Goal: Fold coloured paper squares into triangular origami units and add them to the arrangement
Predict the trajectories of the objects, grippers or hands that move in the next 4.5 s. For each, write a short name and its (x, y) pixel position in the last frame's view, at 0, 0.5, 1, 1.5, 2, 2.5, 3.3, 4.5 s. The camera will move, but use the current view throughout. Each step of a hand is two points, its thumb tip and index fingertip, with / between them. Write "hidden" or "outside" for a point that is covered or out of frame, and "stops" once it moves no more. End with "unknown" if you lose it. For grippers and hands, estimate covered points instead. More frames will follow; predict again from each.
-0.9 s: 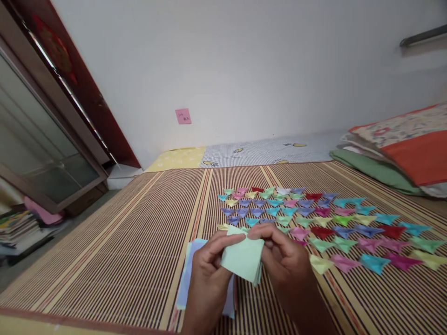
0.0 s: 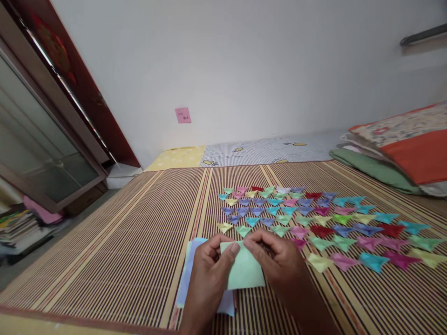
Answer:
light green origami paper: (243, 265) (237, 251) (249, 245) (249, 244) (235, 234) (238, 223) (231, 242) (234, 250)
left hand: (241, 242)/(241, 250) (231, 235)/(227, 242) (258, 252)/(258, 250) (232, 235)/(237, 260) (236, 235)/(237, 243) (233, 236)/(232, 239) (222, 233)/(217, 238) (225, 250)/(232, 235)
right hand: (248, 236)/(249, 250) (242, 247)/(244, 255) (252, 233)/(251, 239) (251, 236)/(249, 242) (238, 248)/(234, 249) (242, 240)/(246, 258) (241, 243)/(245, 248) (247, 244)/(242, 242)

